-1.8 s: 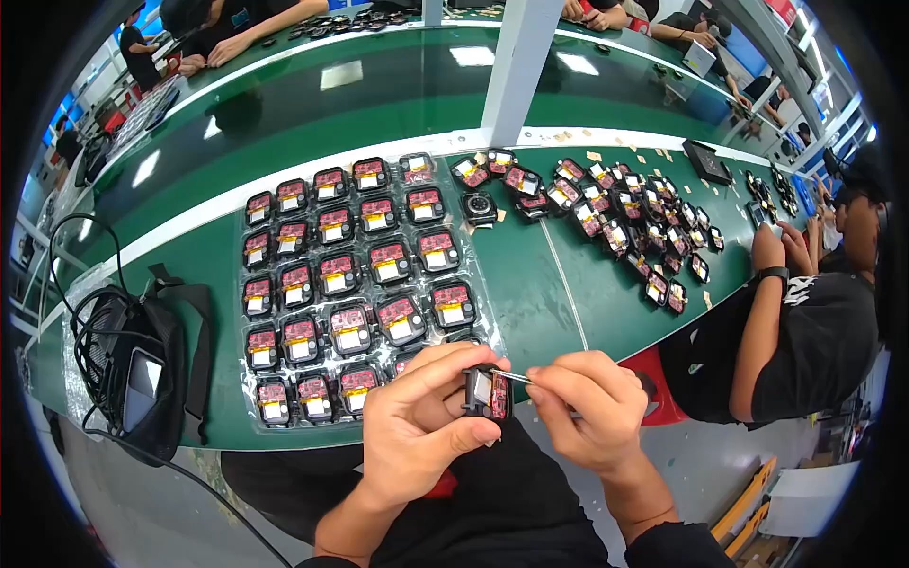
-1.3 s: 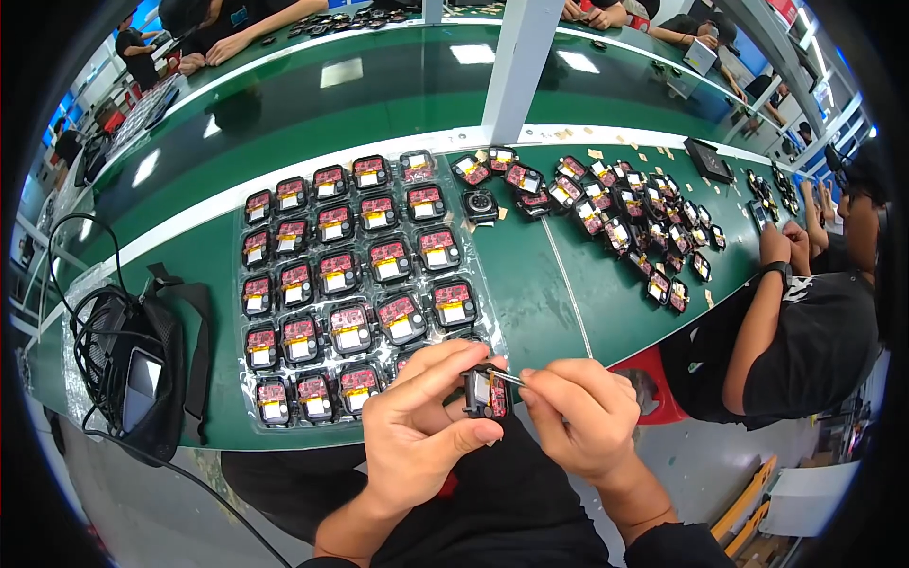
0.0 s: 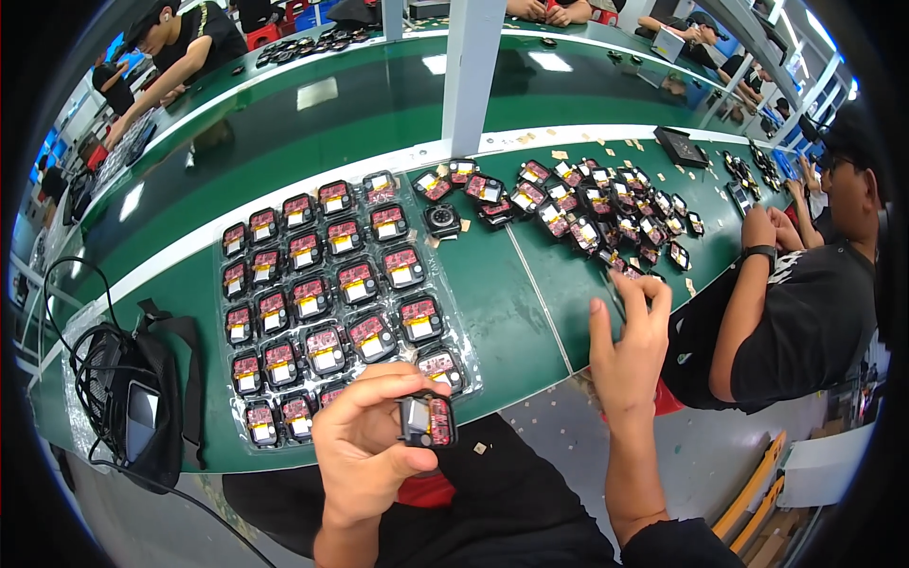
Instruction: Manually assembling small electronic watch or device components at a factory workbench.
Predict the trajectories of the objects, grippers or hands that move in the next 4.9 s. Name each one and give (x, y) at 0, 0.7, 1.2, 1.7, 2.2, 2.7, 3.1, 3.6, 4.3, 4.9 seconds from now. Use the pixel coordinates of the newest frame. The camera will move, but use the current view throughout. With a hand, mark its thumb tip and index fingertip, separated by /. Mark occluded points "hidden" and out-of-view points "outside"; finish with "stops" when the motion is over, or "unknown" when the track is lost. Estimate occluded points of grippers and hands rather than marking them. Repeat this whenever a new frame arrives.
metal tweezers: (616, 295) (595, 305) (591, 305) (613, 296) (610, 292) (610, 295) (638, 303) (587, 326) (497, 361) (529, 369)
clear plastic blister tray: (85, 355) (85, 355) (85, 355) (85, 355) (85, 355) hidden hidden (239, 222) (312, 312) (313, 309)
black watch case with red circuit board: (426, 420) (390, 185) (383, 185) stops
left hand: (441, 468)/(414, 379) (401, 203)/(383, 187) (396, 223)/(372, 194) (332, 534)/(357, 535) (112, 481)/(103, 467) unknown
right hand: (600, 301)/(619, 277) (587, 306)/(598, 297) (586, 305)/(593, 290) (609, 292)/(614, 278) (605, 286)/(611, 275) (604, 288)/(610, 277) (620, 298)/(636, 278) (506, 408)/(510, 325) (465, 363)/(478, 318) (482, 362)/(517, 316)

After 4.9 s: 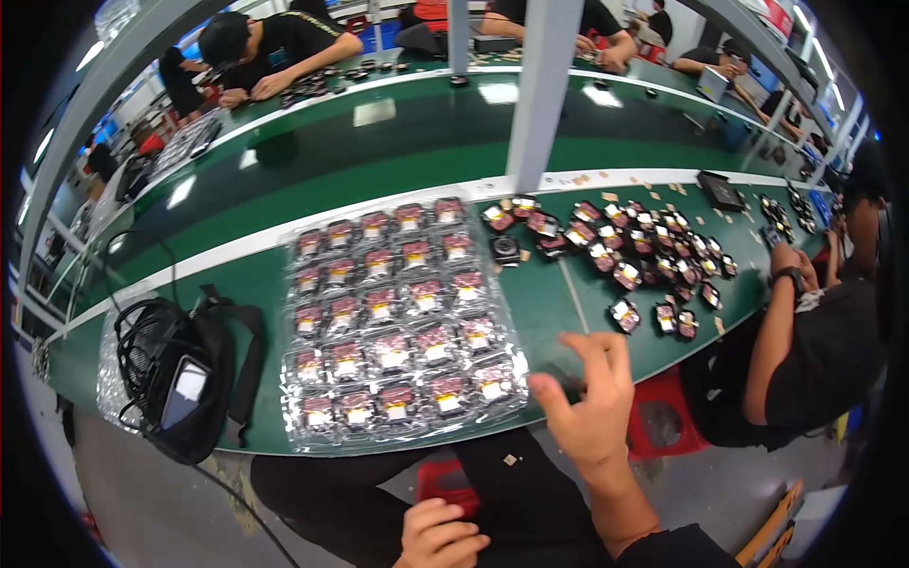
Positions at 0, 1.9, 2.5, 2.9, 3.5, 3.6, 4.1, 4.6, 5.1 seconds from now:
metal tweezers: (571, 386) (550, 418) (546, 415) (562, 439) (535, 495) (532, 502) (519, 451) (517, 452) (569, 439)
black watch case with red circuit board: (625, 315) (525, 434) (526, 428) (520, 436) (525, 432) (520, 430) (495, 381) (494, 374) (494, 372)
left hand: (481, 535)/(484, 538) (527, 467)/(519, 392) (533, 458)/(520, 388) (524, 471)/(519, 402) (531, 471)/(516, 441) (528, 472)/(522, 440) (452, 435)/(450, 392) (449, 427)/(445, 388) (431, 430)/(430, 393)
right hand: (531, 377)/(566, 339) (553, 421)/(556, 404) (553, 420)/(554, 403) (544, 446)/(550, 416) (524, 461)/(530, 440) (522, 463)/(521, 445) (536, 412)/(517, 390) (538, 416)/(506, 386) (585, 402)/(562, 350)

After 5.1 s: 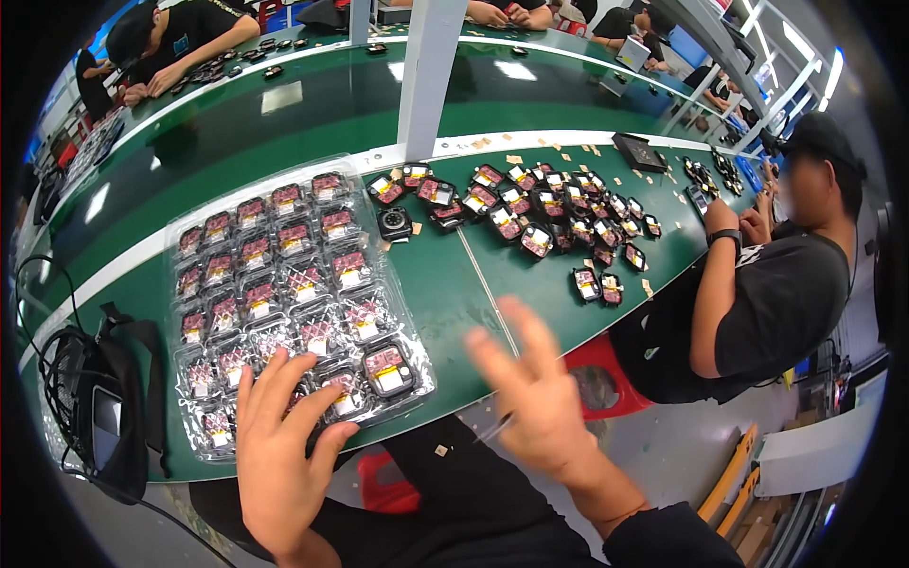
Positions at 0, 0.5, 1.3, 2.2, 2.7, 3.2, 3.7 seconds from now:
metal tweezers: (496, 429) (566, 360) (511, 417) (467, 413) (466, 411) (420, 466) (394, 472)
black watch case with red circuit board: (585, 284) (544, 331) (403, 442) (404, 436) (404, 437) (364, 392) (344, 381)
left hand: (342, 433)/(333, 392) (357, 425)/(334, 387) (407, 465)/(428, 382) (443, 479)/(420, 392) (446, 469)/(414, 394) (312, 398)/(289, 357) (304, 393)/(299, 363)
right hand: (509, 384)/(472, 330) (543, 350)/(559, 337) (467, 453)/(486, 392) (476, 417)/(474, 404) (474, 421)/(466, 401) (424, 419)/(401, 401) (428, 433)/(380, 404)

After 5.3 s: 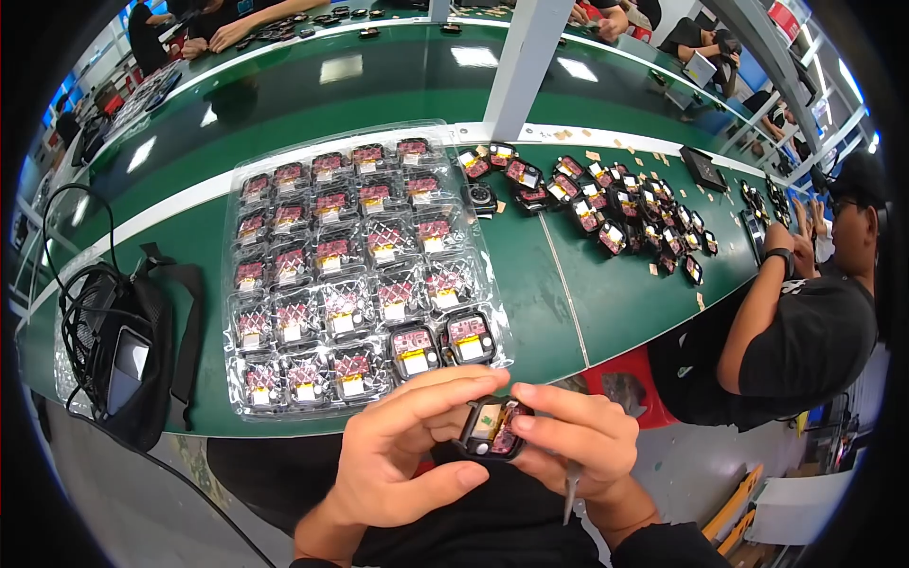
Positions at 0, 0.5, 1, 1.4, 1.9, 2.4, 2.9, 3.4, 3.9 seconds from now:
metal tweezers: (571, 490) (510, 404) (512, 391) (510, 389) (508, 382) (506, 382) (611, 266) (606, 320) (553, 482)
black watch case with red circuit board: (493, 429) (470, 401) (481, 401) (482, 402) (484, 399) (486, 397) (357, 376) (365, 362) (360, 364)
black watch case with red circuit board: (612, 237) (612, 237) (612, 237) (612, 237) (612, 237) (612, 237) (612, 237) (599, 292) (489, 443)
left hand: (481, 463)/(484, 377) (475, 447)/(458, 358) (485, 446)/(468, 360) (487, 444)/(469, 361) (494, 437)/(472, 360) (490, 437)/(468, 360) (384, 392)/(366, 371) (376, 400)/(372, 380) (487, 485)/(468, 385)
right hand: (502, 446)/(509, 422) (506, 412)/(509, 381) (518, 396)/(523, 379) (517, 391)/(522, 376) (516, 391)/(525, 375) (520, 392)/(523, 374) (598, 274)/(620, 247) (590, 309)/(608, 292) (486, 475)/(537, 417)

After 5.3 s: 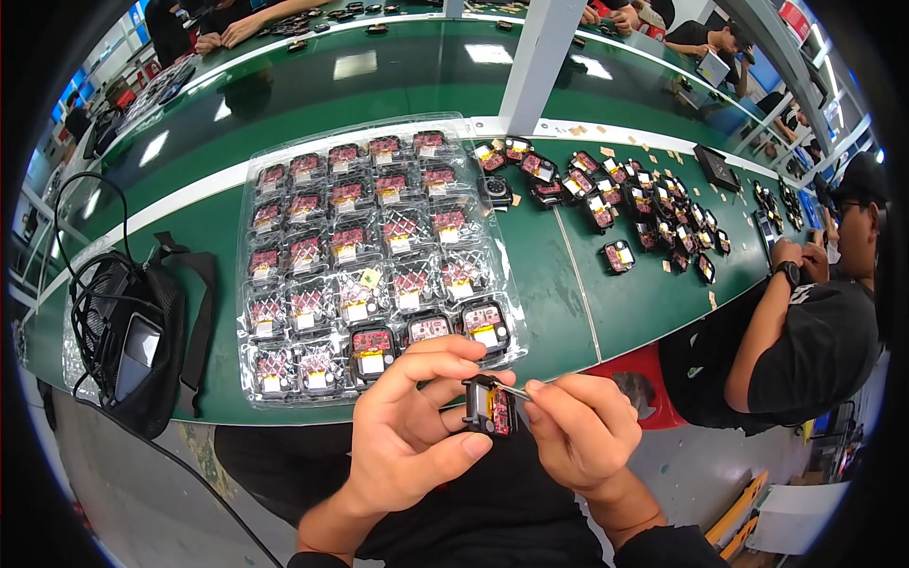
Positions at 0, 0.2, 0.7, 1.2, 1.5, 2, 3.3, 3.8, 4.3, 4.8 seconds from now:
left hand: (487, 443)/(469, 359) (489, 446)/(476, 366) (491, 443)/(474, 358) (483, 435)/(463, 352) (480, 432)/(469, 356) (485, 430)/(468, 353) (481, 421)/(464, 355) stops

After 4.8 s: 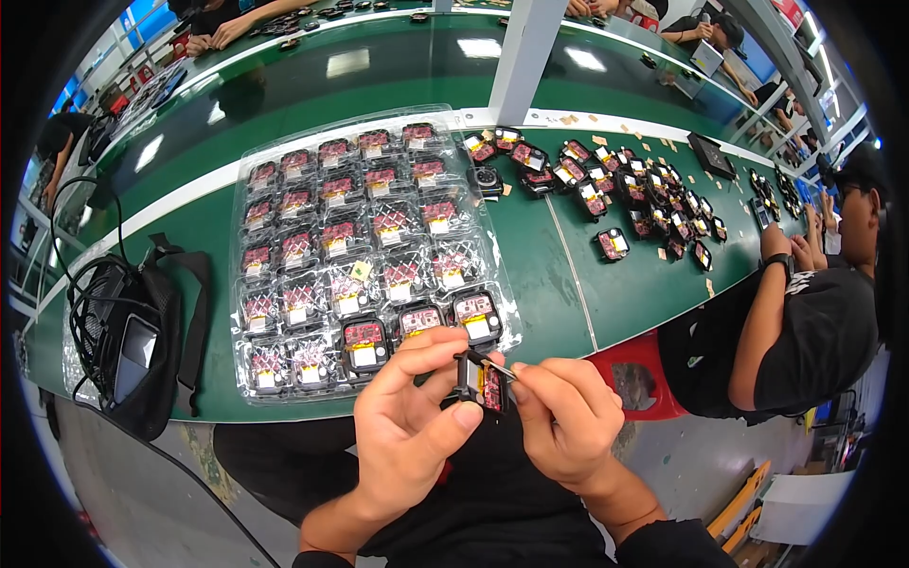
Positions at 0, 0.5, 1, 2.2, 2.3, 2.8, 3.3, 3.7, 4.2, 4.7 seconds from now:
metal tweezers: (504, 371) (505, 373) (506, 369) (635, 286) (627, 268) (620, 285) (522, 478) (462, 445) (438, 440) (439, 435)
black watch case with red circuit board: (483, 382) (481, 383) (479, 384) (414, 438) (325, 413) (308, 354) stops
black watch case with red circuit board: (612, 244) (612, 244) (612, 244) (612, 244) (612, 244) (604, 263) (464, 455) (404, 459) (407, 454) (415, 450)
left hand: (475, 412)/(457, 344) (471, 411)/(455, 343) (470, 413)/(454, 338) (413, 479)/(363, 405) (357, 440)/(308, 427) (335, 409)/(319, 381) (427, 485)/(431, 410) (407, 490)/(395, 422) (433, 494)/(392, 426) (443, 484)/(394, 426)
right hand: (515, 380)/(522, 367) (514, 382)/(521, 365) (518, 381)/(526, 363) (609, 283)/(628, 258) (608, 267)/(629, 244) (600, 277)/(614, 265) (467, 492)/(494, 428) (453, 459)/(460, 426) (461, 443)/(449, 428) (451, 442)/(449, 427)

